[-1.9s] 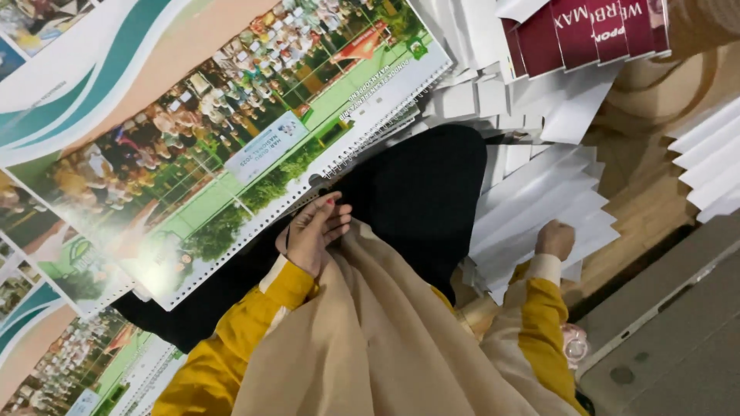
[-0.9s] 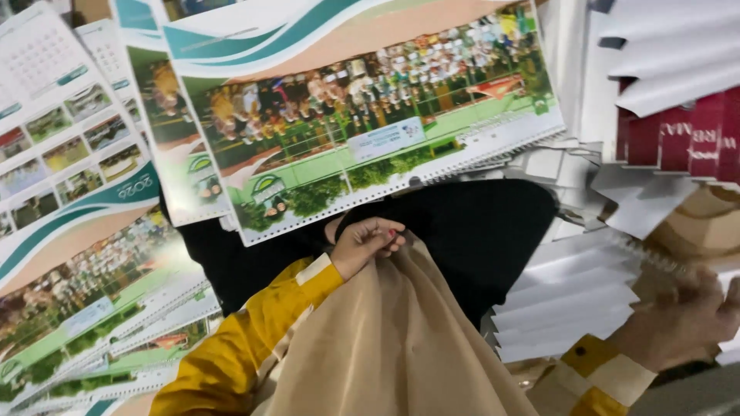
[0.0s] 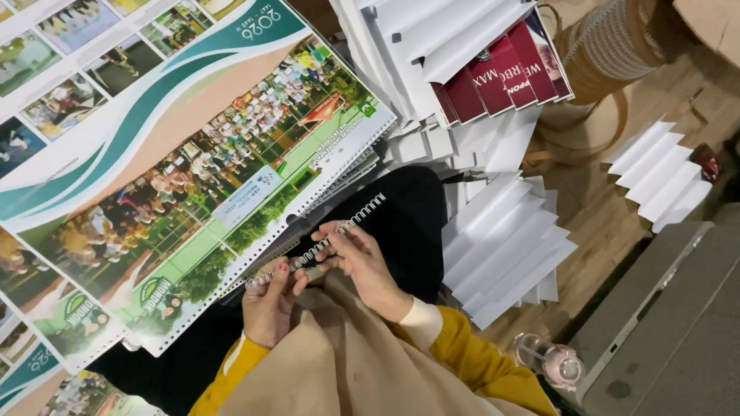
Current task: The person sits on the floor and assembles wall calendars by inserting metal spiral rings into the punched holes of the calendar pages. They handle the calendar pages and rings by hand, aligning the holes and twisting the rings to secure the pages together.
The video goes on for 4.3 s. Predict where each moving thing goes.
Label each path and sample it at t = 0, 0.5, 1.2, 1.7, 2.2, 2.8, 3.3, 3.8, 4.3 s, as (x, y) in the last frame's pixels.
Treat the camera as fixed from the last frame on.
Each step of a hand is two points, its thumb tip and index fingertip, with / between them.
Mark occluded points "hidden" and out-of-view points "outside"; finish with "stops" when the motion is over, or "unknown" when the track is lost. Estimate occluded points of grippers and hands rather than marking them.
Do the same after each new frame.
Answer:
2026 wall calendar: (173, 127) (173, 127) (159, 154) (154, 151) (161, 149) (138, 121) (174, 143) (166, 146) (164, 147)
metal spiral binding: (318, 246) (264, 273) (233, 279) (234, 275) (234, 278) (237, 282) (242, 276) (238, 275) (236, 279)
left hand: (281, 267)/(285, 261) (239, 298)/(238, 285) (197, 304)/(210, 314) (203, 305)/(216, 307) (210, 304)/(213, 304) (202, 306)/(217, 311) (203, 303)/(215, 311) (188, 315)/(188, 315) (189, 312)/(189, 315)
right hand: (330, 234)/(321, 230) (281, 252)/(274, 246) (251, 255)/(251, 262) (248, 254)/(260, 267) (251, 252)/(263, 265) (252, 255)/(257, 262) (249, 261)/(256, 267) (238, 273)/(246, 282) (249, 250)/(264, 267)

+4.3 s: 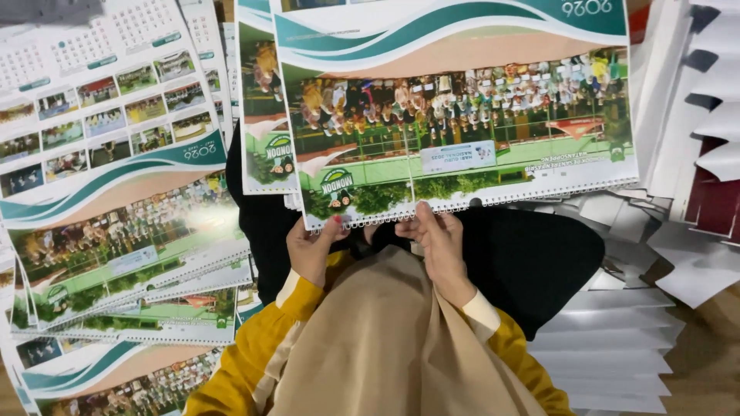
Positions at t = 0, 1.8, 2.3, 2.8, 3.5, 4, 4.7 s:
2026 wall calendar: (453, 81) (227, 72) (181, 153) (135, 235) (203, 247) stops
2026 wall calendar: (261, 98) (261, 98) (420, 35) (416, 56) (433, 53) (428, 63) (430, 65)
left hand: (339, 218)/(334, 219) (143, 249)/(129, 232) unknown
right hand: (421, 205)/(421, 228) (446, 221)/(429, 200) (584, 175)/(606, 167) (596, 178)/(605, 176) (630, 186)/(637, 162) (574, 184)/(578, 175) (550, 194)/(567, 180)

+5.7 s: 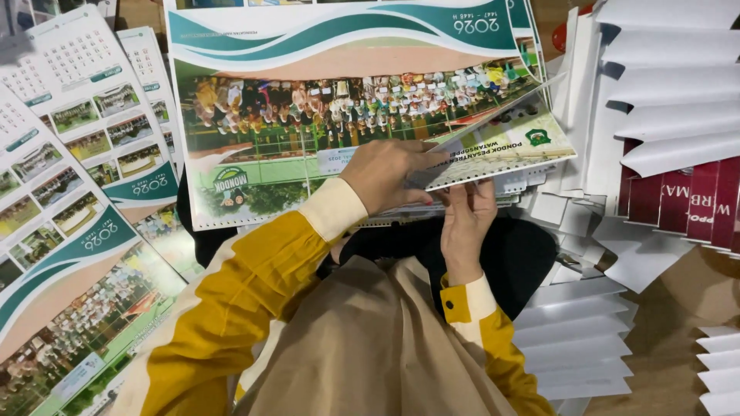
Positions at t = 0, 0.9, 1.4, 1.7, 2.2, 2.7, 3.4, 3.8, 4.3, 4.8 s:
2026 wall calendar: (353, 81) (353, 79) (350, 93) (356, 86) (355, 63) (321, 47) (347, 68) outside outside (377, 75)
left hand: (428, 200)/(444, 158) (431, 196)/(448, 165) (418, 115)/(441, 102) (427, 148)/(433, 145) (328, 56)/(339, 26) (398, 213)/(417, 201) (170, 157)/(172, 157) outside outside (219, 112)/(208, 111)
right hand: (456, 183)/(479, 160) (457, 181)/(467, 160) (454, 196)/(461, 203) (454, 189)/(455, 184) (456, 176)/(454, 149) (509, 167)/(483, 149) (482, 132)/(490, 121) outside (549, 56)/(597, 39) (509, 111)/(533, 82)

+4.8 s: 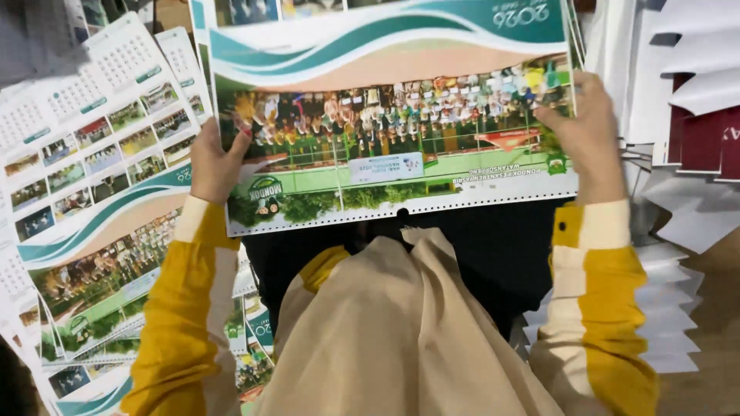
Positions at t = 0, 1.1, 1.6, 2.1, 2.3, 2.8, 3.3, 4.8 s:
metal spiral binding: hidden hidden hidden (711, 294) (551, 230) (486, 208) (493, 199) (482, 201)
left hand: (247, 131)/(236, 130) (298, 136)/(263, 91) (375, 165)/(370, 125) (460, 279)/(474, 260) (467, 277)/(474, 232) (442, 224)/(440, 221) (443, 215)/(433, 222) (444, 205)/(430, 220)
right hand: (535, 111)/(562, 77) (607, 328)/(621, 333) unknown

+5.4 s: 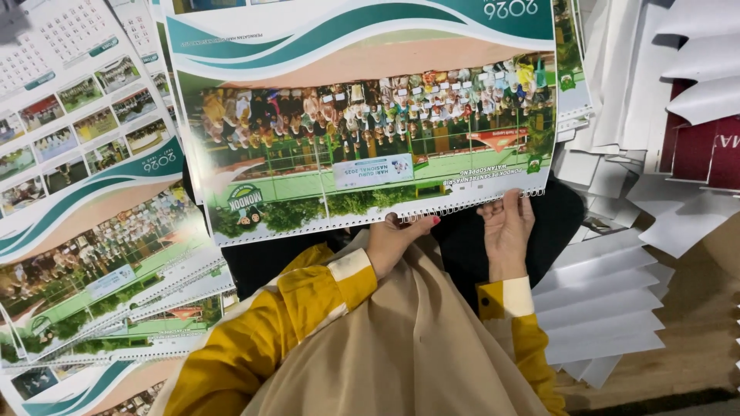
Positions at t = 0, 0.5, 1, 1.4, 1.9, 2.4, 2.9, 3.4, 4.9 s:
2026 wall calendar: (370, 92) (375, 82) (419, 79) (412, 79) (412, 79) (412, 79) (412, 79) (412, 79) (425, 60)
metal spiral binding: (472, 206) (484, 206) (545, 172) stops
metal spiral binding: hidden hidden hidden hidden hidden hidden hidden (495, 222) (370, 217)
white pleated paper sheet: (599, 298) (599, 298) (602, 306) (625, 313) outside (590, 64) stops
left hand: (434, 215)/(409, 226) (419, 201)/(416, 213) (464, 197)/(475, 201) (455, 217)/(466, 219) (457, 220)/(468, 221) (454, 220)/(465, 222) (433, 220)/(447, 222) (461, 246)/(462, 203) (338, 229)/(341, 228)
right hand: (515, 188)/(509, 184) (513, 196)/(515, 197) (628, 293)/(625, 306) (592, 311)/(583, 315) outside (585, 274)/(582, 280) (589, 279)/(587, 288) (544, 219)/(537, 190) (407, 201)/(404, 206)

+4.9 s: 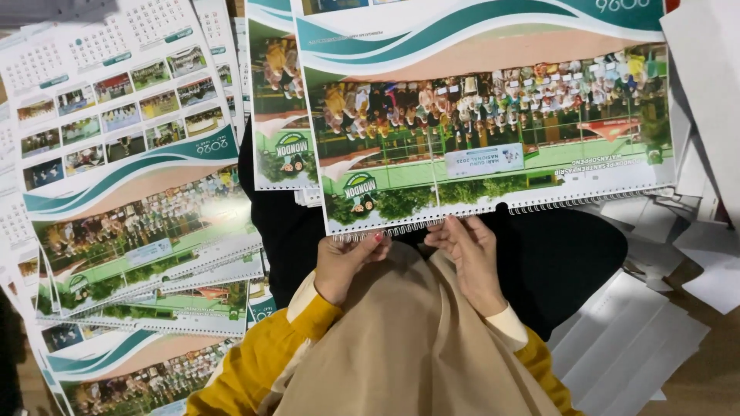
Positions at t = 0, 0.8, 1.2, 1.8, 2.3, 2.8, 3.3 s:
left hand: (378, 236)/(380, 236) (375, 223)/(379, 227) (373, 224)/(378, 229) (358, 222)/(365, 228) (358, 223)/(355, 225) (367, 224)/(358, 229) (389, 234)/(379, 231)

